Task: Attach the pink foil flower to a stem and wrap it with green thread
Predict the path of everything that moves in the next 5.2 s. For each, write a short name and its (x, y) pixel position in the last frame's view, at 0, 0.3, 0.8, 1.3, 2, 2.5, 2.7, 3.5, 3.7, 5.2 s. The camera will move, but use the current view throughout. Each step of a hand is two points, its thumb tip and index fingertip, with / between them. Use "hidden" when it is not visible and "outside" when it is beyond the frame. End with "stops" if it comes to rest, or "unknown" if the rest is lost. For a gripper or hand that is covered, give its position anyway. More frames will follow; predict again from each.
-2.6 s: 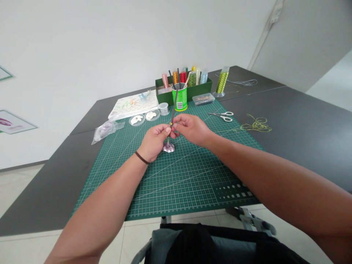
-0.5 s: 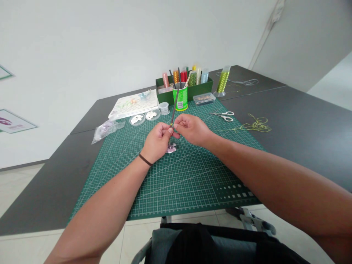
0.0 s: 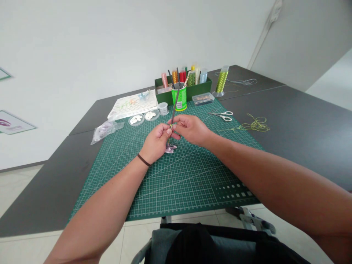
right hand: (170, 128)/(167, 127) (171, 128)/(171, 128) stops

